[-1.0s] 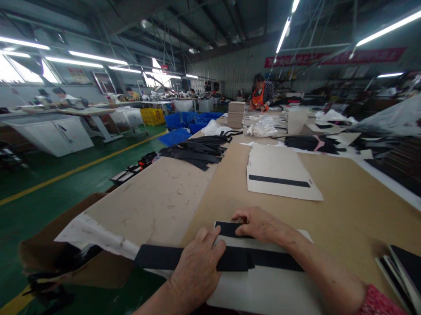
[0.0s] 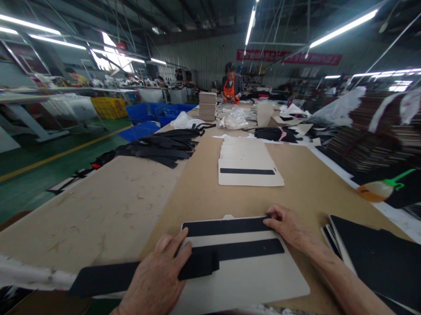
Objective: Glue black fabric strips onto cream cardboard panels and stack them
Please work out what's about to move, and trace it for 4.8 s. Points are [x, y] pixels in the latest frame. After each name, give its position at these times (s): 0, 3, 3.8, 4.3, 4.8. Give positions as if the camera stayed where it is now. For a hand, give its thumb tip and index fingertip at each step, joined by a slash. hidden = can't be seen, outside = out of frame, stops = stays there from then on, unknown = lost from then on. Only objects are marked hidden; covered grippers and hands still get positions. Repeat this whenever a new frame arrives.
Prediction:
bundle of black fabric strips: [141, 273] [191, 190] [121, 284] [223, 267] [222, 288]
cream cardboard panel: [249, 166] [247, 169] [234, 242] [238, 244] [238, 244]
black fabric strip: [227, 227] [372, 232] stops
left hand: [173, 269]/[191, 245] [223, 182]/[223, 180] [170, 284]/[182, 269] [251, 279]/[242, 299] outside
right hand: [266, 220]/[268, 219] [277, 186]/[276, 182] unknown

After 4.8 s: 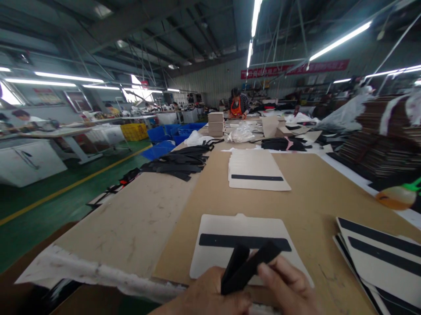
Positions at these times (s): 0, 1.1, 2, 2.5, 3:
bundle of black fabric strips: [229, 278] [176, 249] [173, 248] stops
black fabric strip: [250, 270] [235, 224] [240, 225] stops
left hand: [250, 300]/outside [200, 254]/[209, 240] [199, 251]/[208, 238] [198, 250]/[209, 235] [198, 250]/[209, 235]
right hand: [275, 252]/[263, 252] [215, 221]/[212, 222] [277, 225]/[275, 227] [277, 220]/[276, 220] [277, 221]/[277, 219]

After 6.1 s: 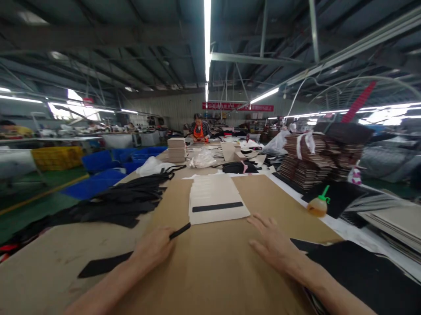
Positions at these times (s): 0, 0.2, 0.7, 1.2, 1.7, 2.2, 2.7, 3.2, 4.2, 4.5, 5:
bundle of black fabric strips: [132, 256] [158, 242] outside outside outside outside outside outside outside outside outside
cream cardboard panel: [218, 204] [216, 207] [207, 260] outside stops
black fabric strip: hidden hidden hidden hidden hidden outside [225, 266] [194, 277] stops
left hand: [172, 238]/[176, 236] [196, 220]/[192, 220] outside/[169, 291] outside outside outside outside outside outside outside outside
right hand: [254, 239]/[250, 220] [235, 213]/[238, 211] [247, 291]/[249, 267] outside outside/[187, 307] outside [200, 260]/[197, 260] [170, 283]/[165, 290] [218, 272]/[210, 269] [232, 263]/[232, 263] [234, 263]/[233, 260]

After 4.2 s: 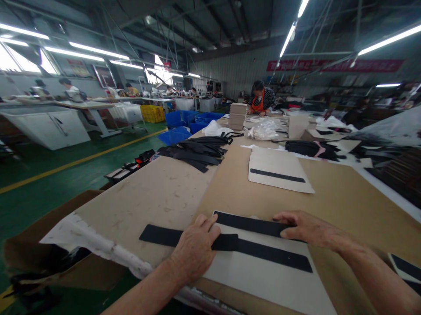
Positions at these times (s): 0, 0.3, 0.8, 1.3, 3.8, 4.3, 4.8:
bundle of black fabric strips: [184, 238] [183, 238] [182, 238] [181, 238] [230, 183] [185, 237] [239, 272]
cream cardboard panel: [278, 172] [278, 172] [278, 172] [278, 172] [277, 171] [271, 225] [268, 251]
black fabric strip: [252, 225] [256, 226] [253, 226] [251, 225] outside stops
left hand: [209, 247]/[218, 237] [207, 246]/[218, 235] [207, 245]/[219, 232] [209, 241]/[222, 222] [257, 183]/[254, 179] [207, 249]/[230, 235] [269, 280]/[262, 300]
right hand: [282, 233]/[271, 227] [295, 234]/[293, 234] [296, 235]/[294, 232] [298, 237]/[288, 234] [302, 185]/[301, 193] [319, 276]/[307, 263] [294, 291]/[276, 264]

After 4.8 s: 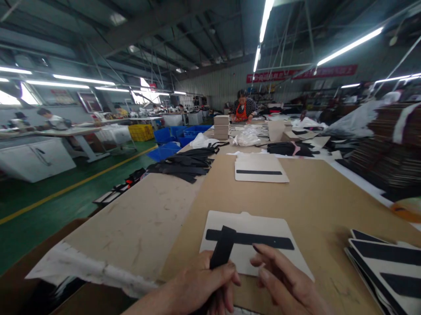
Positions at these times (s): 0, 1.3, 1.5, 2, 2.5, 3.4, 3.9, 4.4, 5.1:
bundle of black fabric strips: [218, 262] [226, 276] [188, 287] [189, 241] [188, 242] [189, 242] [186, 241] stops
black fabric strip: hidden [256, 271] [278, 260] [258, 221] [242, 218] stops
left hand: [241, 263]/[240, 284] [248, 287]/[246, 303] [226, 293]/[226, 298] [214, 243]/[221, 235] [215, 245]/[221, 234] [213, 247]/[219, 232] [212, 243]/[219, 229] [210, 243]/[219, 227] [215, 235]/[222, 217]
right hand: [262, 269]/[253, 252] [266, 261]/[256, 258] [296, 228]/[285, 230] [241, 215]/[239, 217] [225, 214]/[221, 218] [223, 215]/[220, 220] [280, 221]/[278, 220] [282, 221]/[283, 219] [282, 223]/[273, 221]

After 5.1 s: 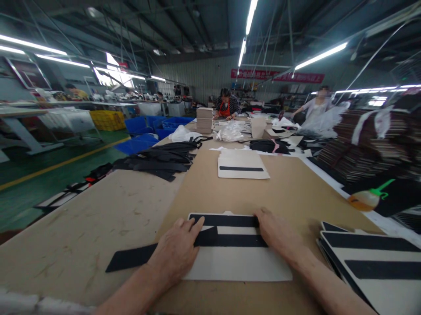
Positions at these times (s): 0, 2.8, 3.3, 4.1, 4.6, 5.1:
bundle of black fabric strips: [158, 252] [197, 182] [188, 200] [219, 270] [225, 266] [218, 248]
cream cardboard panel: [241, 166] [242, 166] [240, 188] [235, 244] stops
left hand: [195, 242]/[203, 220] [225, 175]/[221, 173] [214, 196]/[215, 196] [248, 268]/[246, 299] [253, 248]/[253, 282] [241, 244]/[243, 265]
right hand: [264, 221]/[255, 220] [263, 174]/[263, 173] [260, 202]/[262, 204] [237, 258]/[230, 228] [243, 250]/[237, 245] [251, 231]/[248, 220]

